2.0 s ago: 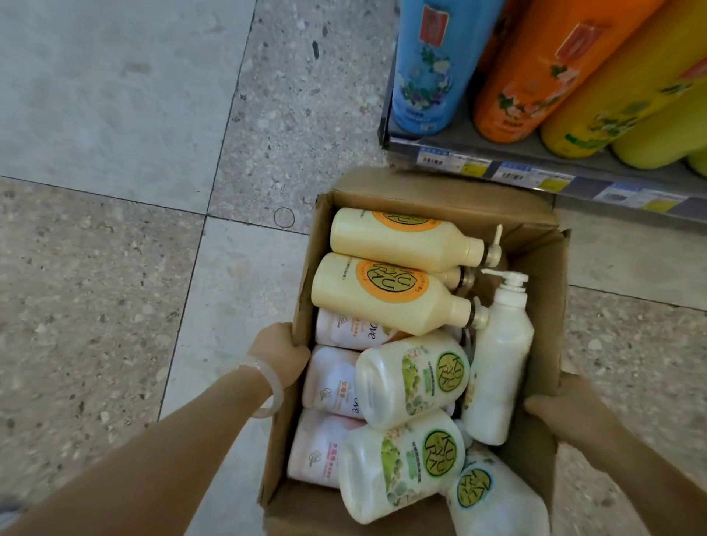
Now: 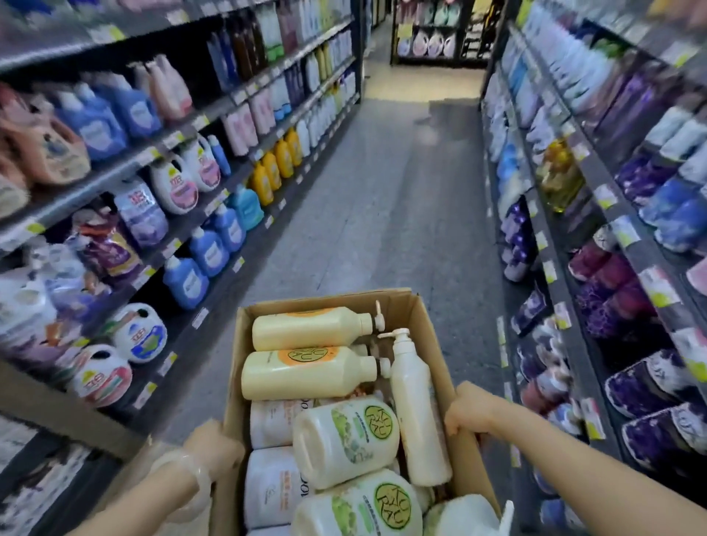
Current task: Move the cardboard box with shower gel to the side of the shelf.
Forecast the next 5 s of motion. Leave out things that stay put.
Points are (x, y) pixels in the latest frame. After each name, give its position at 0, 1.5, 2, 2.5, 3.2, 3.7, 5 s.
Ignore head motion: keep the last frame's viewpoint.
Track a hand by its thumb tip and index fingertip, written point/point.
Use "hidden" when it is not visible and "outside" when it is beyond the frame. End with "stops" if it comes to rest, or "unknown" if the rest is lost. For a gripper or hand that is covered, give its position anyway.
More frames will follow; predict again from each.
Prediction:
open cardboard box: (348, 420) (436, 114) (446, 97) (459, 81) (460, 102) (458, 133) (457, 138)
right hand: (451, 433)/(455, 416) (470, 109)/(473, 103) (476, 92)/(478, 88) (483, 80)/(484, 80) (481, 103)/(481, 98) (475, 135)/(474, 133) (470, 122)/(471, 125)

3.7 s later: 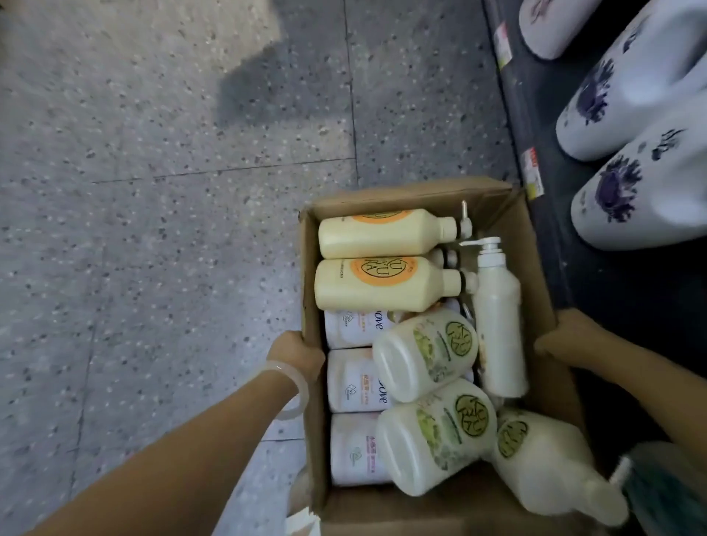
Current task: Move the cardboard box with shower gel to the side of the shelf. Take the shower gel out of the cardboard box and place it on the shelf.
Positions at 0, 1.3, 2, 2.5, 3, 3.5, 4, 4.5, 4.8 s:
open cardboard box: (436, 359) (428, 314) stops
yellow Kuyura pump bottle with orange label: (381, 234) (381, 234) (394, 227) (406, 233) (399, 251) (408, 264) (450, 168) hidden hidden
yellow Kuyura pump bottle with orange label: (381, 283) (381, 283) (385, 289) (388, 296) (443, 302) (459, 313) (493, 316) outside hidden
left hand: (309, 353)/(310, 362) (342, 378)/(310, 331) (345, 249)/(351, 230) (390, 226)/(389, 215) (390, 264)/(394, 223) (398, 289)/(387, 245) (470, 206)/(423, 173) unknown
right hand: (542, 353)/(540, 344) (548, 413)/(540, 378) (383, 260)/(393, 282) (391, 248)/(391, 277) (429, 250)/(451, 276) (446, 265)/(466, 281) (479, 266)/(504, 263) unknown

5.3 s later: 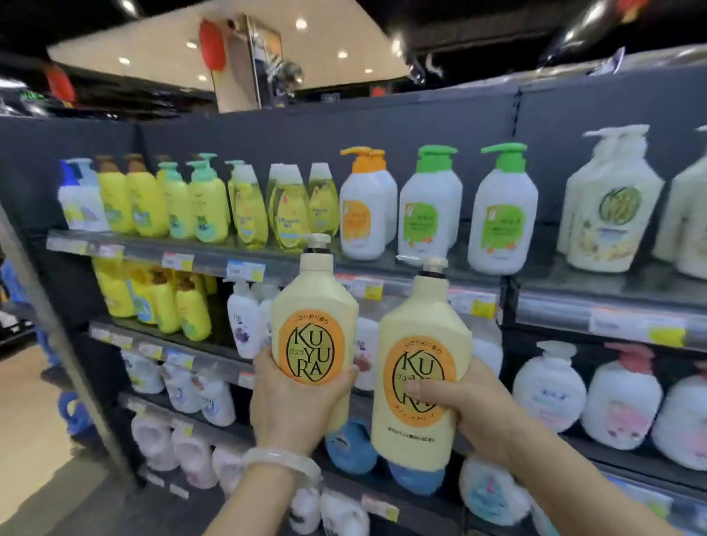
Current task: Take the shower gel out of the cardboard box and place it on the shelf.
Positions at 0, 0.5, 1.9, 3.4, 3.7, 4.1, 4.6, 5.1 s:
yellow Kuyura pump bottle with orange label: (314, 345) (548, 286) outside hidden hidden outside outside outside
yellow Kuyura pump bottle with orange label: (421, 378) outside outside hidden hidden outside outside outside
left hand: (355, 365)/(288, 349) (627, 310)/(522, 283) outside unknown
right hand: (406, 399)/(398, 360) outside outside unknown

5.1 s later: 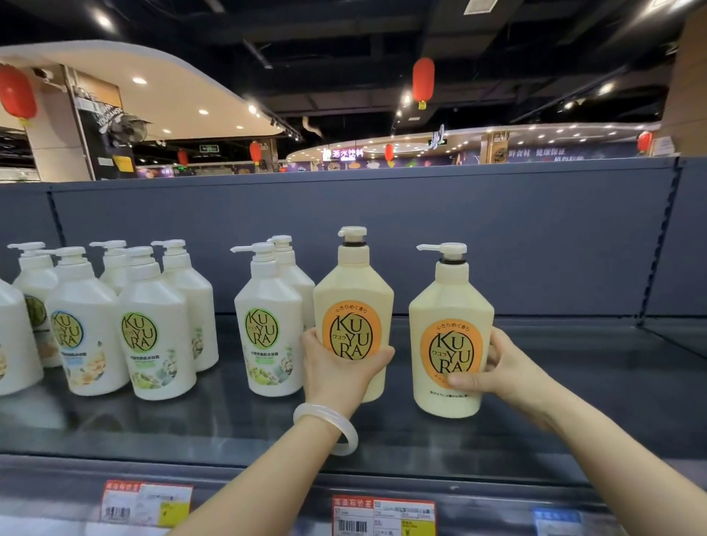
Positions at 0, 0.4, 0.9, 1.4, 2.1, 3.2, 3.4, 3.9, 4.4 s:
yellow Kuyura pump bottle with orange label: (352, 328) (355, 339) stops
left hand: (392, 348)/(333, 326) (393, 357)/(336, 337) (394, 366)/(338, 343) (395, 367)/(320, 328) (362, 398)/(314, 340) unknown
right hand: (445, 385)/(449, 331) (445, 385)/(450, 343) (440, 383)/(445, 343) (439, 381)/(450, 339) (371, 396)/(383, 338) unknown

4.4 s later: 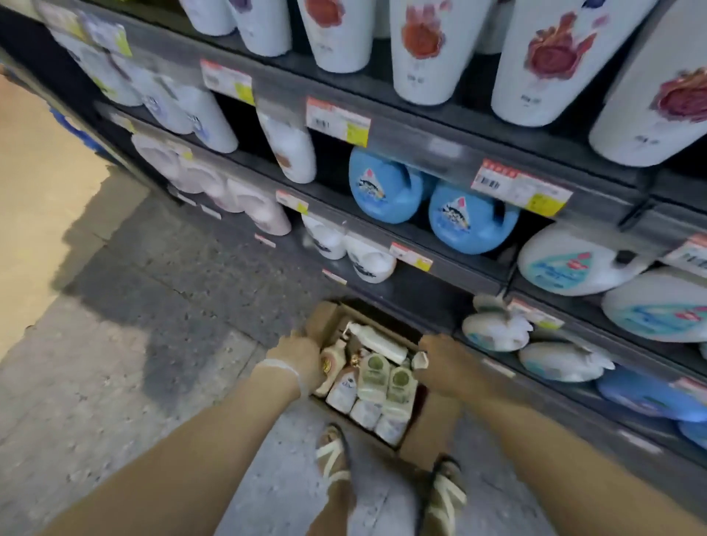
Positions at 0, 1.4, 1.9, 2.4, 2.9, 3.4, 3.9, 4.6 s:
white Kuyura pump bottle with green label: (373, 377) (372, 383) (359, 379) (353, 314) (371, 278) hidden hidden hidden
white Kuyura pump bottle with green label: (400, 392) (401, 398) (397, 395) (405, 333) (499, 330) hidden hidden hidden
left hand: (325, 364)/(313, 342) (389, 384)/(354, 375) (373, 385)/(348, 364) (377, 329)/(340, 306) (427, 312)/(345, 241) unknown
right hand: (411, 368)/(417, 353) (381, 385)/(405, 398) (383, 400)/(396, 388) (383, 342)/(415, 319) (441, 343)/(531, 284) unknown

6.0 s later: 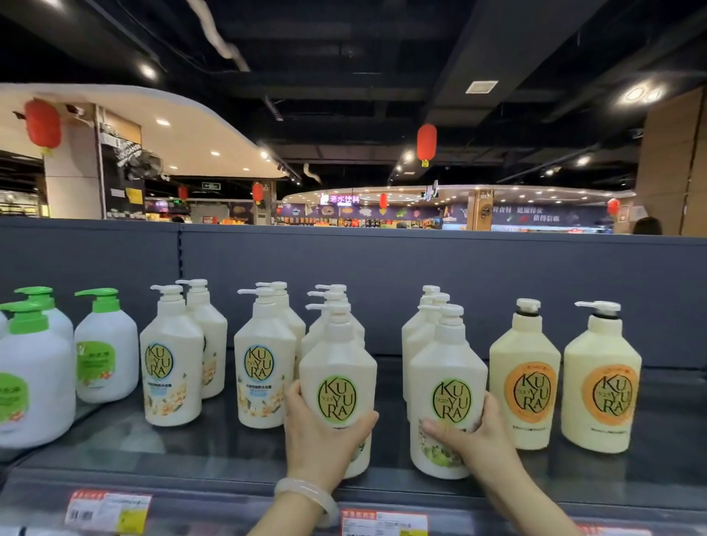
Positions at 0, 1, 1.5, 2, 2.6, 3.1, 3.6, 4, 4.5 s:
white Kuyura pump bottle with green label: (447, 403) (447, 394) (450, 395) (453, 389) (441, 387) (441, 387) hidden hidden hidden
left hand: (377, 416)/(314, 378) (375, 415)/(305, 374) (371, 435)/(313, 391) (360, 447)/(303, 377) outside/(242, 466) outside unknown
right hand: (419, 433)/(450, 392) (414, 422)/(455, 387) (405, 439)/(458, 388) (397, 434)/(437, 393) outside/(285, 501) outside outside outside outside

